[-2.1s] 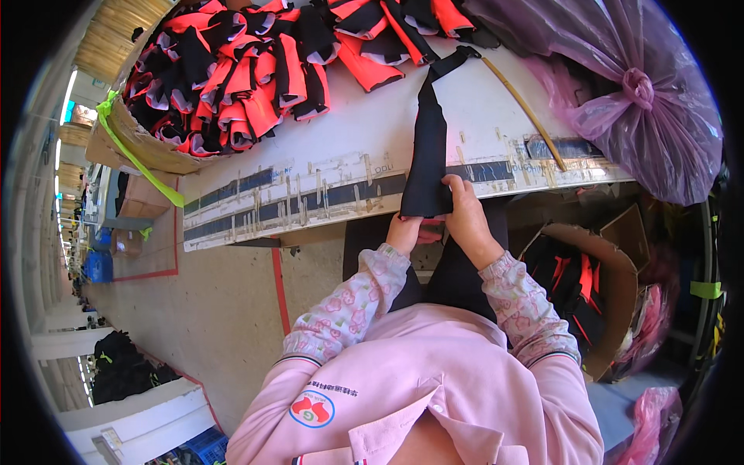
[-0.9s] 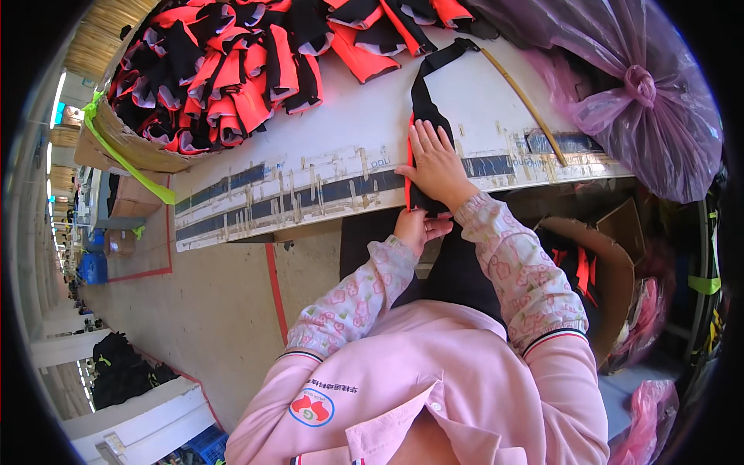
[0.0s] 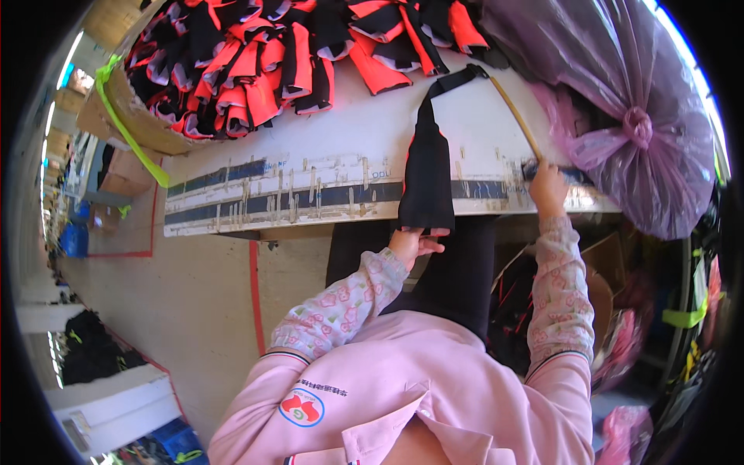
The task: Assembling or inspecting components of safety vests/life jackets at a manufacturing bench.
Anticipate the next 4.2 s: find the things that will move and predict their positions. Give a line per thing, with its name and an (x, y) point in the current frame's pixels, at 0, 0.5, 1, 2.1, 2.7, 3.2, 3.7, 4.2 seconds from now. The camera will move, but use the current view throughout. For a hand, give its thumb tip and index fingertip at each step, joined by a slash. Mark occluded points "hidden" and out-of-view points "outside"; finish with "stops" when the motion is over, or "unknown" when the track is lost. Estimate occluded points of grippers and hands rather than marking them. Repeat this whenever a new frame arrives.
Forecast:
black and orange pouch with buckle strap: (427, 178) (434, 181) (436, 179) (427, 181) (429, 179) (422, 180) (399, 149) (413, 169)
wooden stick: (518, 121) (530, 133) (481, 283) (451, 241) (456, 251) (434, 207) (522, 171) (520, 124)
left hand: (427, 218)/(437, 219) (430, 218)/(442, 220) (433, 216)/(445, 219) (439, 225)/(450, 232) (435, 222)/(444, 229) (430, 224)/(439, 226) (408, 195)/(420, 202) (417, 217)/(427, 225)
right hand: (542, 172)/(544, 159) (549, 190)/(547, 185) (505, 333)/(499, 346) (462, 264)/(463, 279) (465, 286)/(457, 302) (447, 249)/(440, 264) (534, 234)/(536, 232) (557, 109)/(556, 109)

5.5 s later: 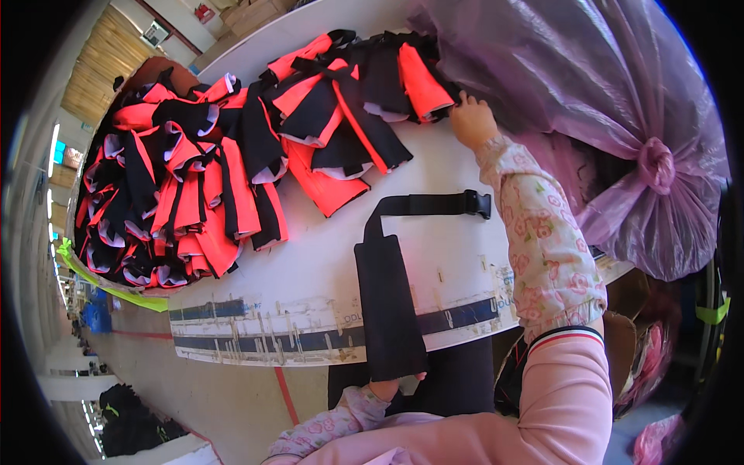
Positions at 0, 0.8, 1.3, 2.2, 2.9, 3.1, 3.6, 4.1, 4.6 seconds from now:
black and orange pouch with buckle strap: (388, 307) (384, 298) (377, 292) (393, 274) (408, 302) (412, 301) (409, 285) (432, 284) (421, 278)
dark gray foam pad: hidden (520, 156) (527, 174) (403, 421) (411, 353) hidden hidden hidden hidden
left hand: (406, 359)/(413, 357) (404, 350)/(413, 353) (394, 337)/(408, 339) (405, 319)/(426, 313) (437, 348)/(439, 339) (433, 349)/(436, 342) (429, 342)/(434, 343) (442, 321)/(441, 312) (440, 324)/(448, 326)
right hand: (457, 119)/(457, 113) (545, 191)/(532, 169) (577, 196)/(573, 182) (473, 432)/(433, 426) (430, 355)/(427, 347) (429, 363)/(427, 356) (422, 368)/(427, 365) (426, 351)/(418, 339) (433, 332)/(434, 326)

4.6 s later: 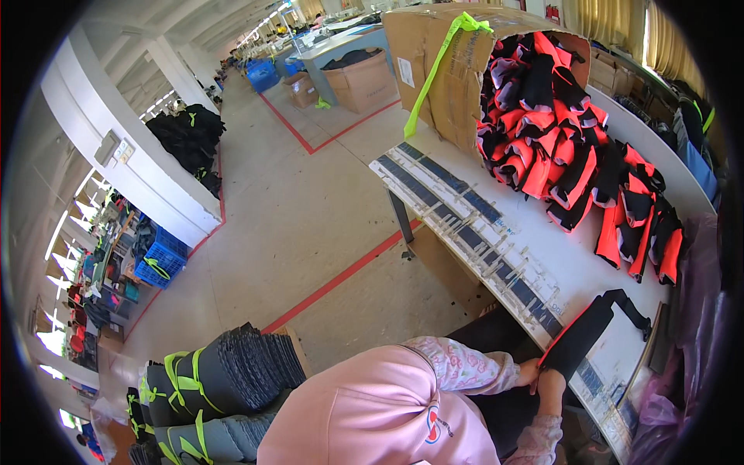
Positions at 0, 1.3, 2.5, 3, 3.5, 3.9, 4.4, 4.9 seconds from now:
black and orange pouch with buckle strap: (578, 337) (574, 331) (576, 343) (581, 367) (579, 381) hidden hidden hidden
black and orange pouch with buckle strap: (609, 238) (609, 238) (609, 238) (609, 238) (609, 238) (609, 238) (612, 247) (575, 345)
left hand: (549, 373)/(549, 380) (546, 358)/(543, 363) (544, 376)/(536, 384) (593, 335)/(601, 340) (586, 377)/(594, 369) (588, 272)/(584, 274) (598, 265)/(588, 272) (537, 379)/(544, 377)
right hand: (544, 372)/(544, 370) (541, 373)/(565, 347) (545, 387)/(554, 375) (557, 413)/(569, 395) (558, 423)/(573, 408) unknown

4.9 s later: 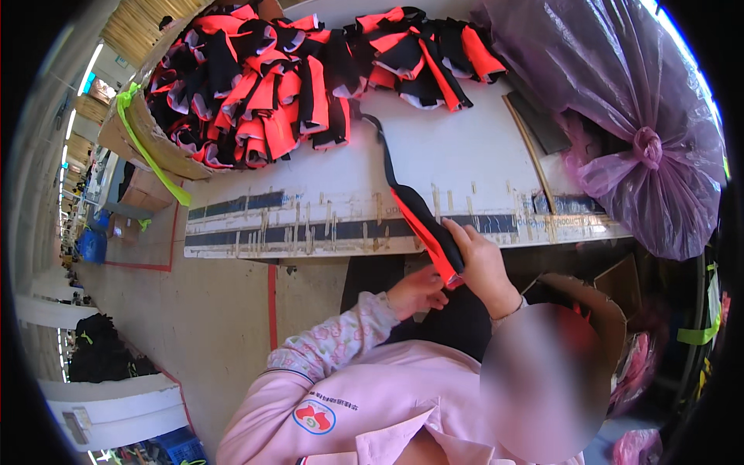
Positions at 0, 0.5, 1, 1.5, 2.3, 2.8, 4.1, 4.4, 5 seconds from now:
black and orange pouch with buckle strap: (425, 232) (411, 224) (418, 215) (420, 212) (419, 213) (411, 216) (420, 217) (424, 216) (426, 224)
left hand: (438, 281)/(447, 269) (418, 263)/(422, 248) (416, 257)/(427, 258) (419, 248)/(429, 252) (428, 244)/(436, 243) (423, 253)/(436, 255) (426, 240)/(445, 248) (431, 238)/(452, 244) (434, 246)/(456, 251)
right hand: (456, 256)/(451, 222) (441, 252)/(432, 239) (443, 258)/(443, 223) (448, 255)/(441, 222) (446, 257)/(445, 218) (438, 260)/(438, 225) (424, 234)/(417, 202) (539, 198)/(543, 178) (554, 200)/(553, 200)

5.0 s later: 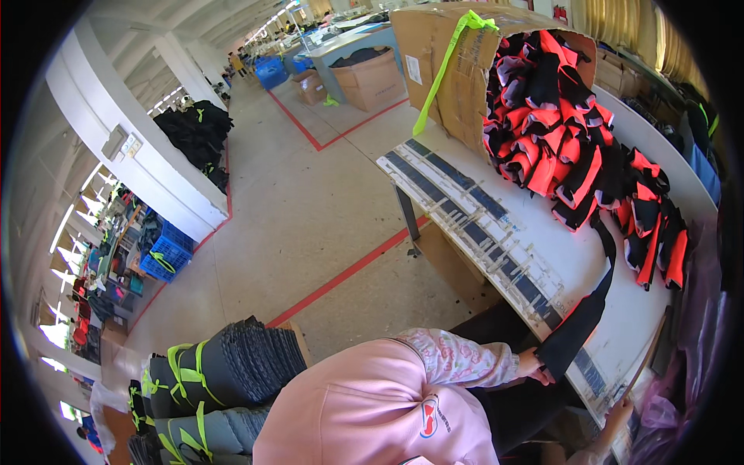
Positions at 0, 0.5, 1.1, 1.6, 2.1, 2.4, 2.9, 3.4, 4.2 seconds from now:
black and orange pouch with buckle strap: (570, 335) (566, 330) (565, 338) (565, 331) (569, 336) (570, 332) (575, 315) (574, 319) (593, 326)
wooden stick: (645, 360) (529, 418) (551, 385) (553, 372) (559, 362) (560, 359) (619, 376) (626, 362) (626, 362)
dark gray foam pad: (665, 343) (665, 343) (665, 343) (665, 343) (665, 343) (665, 343) (665, 343) (665, 346) (586, 386)
left hand: (555, 352)/(559, 369) (542, 358)/(546, 365) (541, 371)/(542, 378) (546, 363)/(545, 375) (547, 363)/(546, 372) (550, 362)/(547, 370) (554, 340)/(553, 353) (549, 348)/(549, 357) (575, 358)/(580, 359)
right hand: (622, 400)/(621, 400) outside (531, 419)/(521, 425) (530, 408)/(517, 411) (528, 393)/(518, 394) (532, 393)/(519, 394) (594, 427)/(592, 431) (659, 367)/(658, 369) (575, 427)/(587, 407)

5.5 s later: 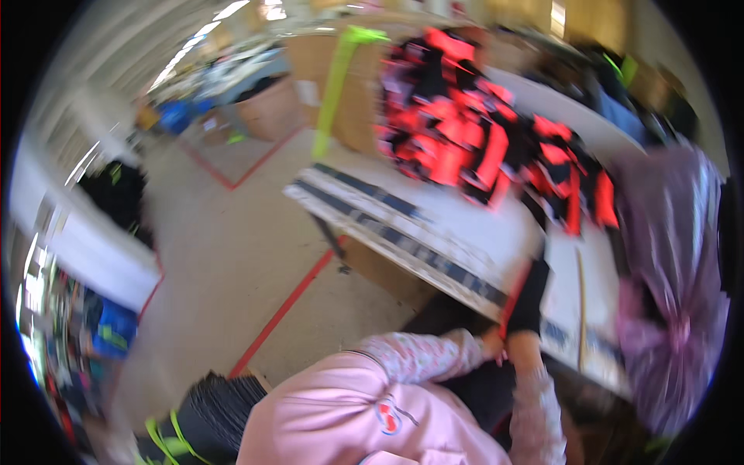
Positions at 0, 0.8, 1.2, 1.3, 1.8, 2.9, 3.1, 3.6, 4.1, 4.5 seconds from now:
black and orange pouch with buckle strap: (525, 298) (529, 295) (524, 297) (522, 287) (513, 288) (512, 283) (511, 286) (512, 287) (548, 314) (537, 342)
left hand: (503, 345)/(511, 340) (511, 336)/(517, 339) (511, 342)/(514, 347) (512, 327)/(514, 338) (499, 337)/(500, 340) (504, 332)/(502, 336) (504, 333)/(500, 337) (505, 332)/(501, 342) (512, 309)/(520, 327) (546, 309)/(552, 307)
right hand: (506, 320)/(508, 313) (508, 329)/(508, 326) (503, 334)/(501, 331) (525, 335)/(525, 320) (508, 333)/(504, 318) (494, 297)/(516, 268) (497, 277)/(518, 251) (502, 339)/(513, 310) (539, 358)/(546, 349) (527, 385)/(536, 370)

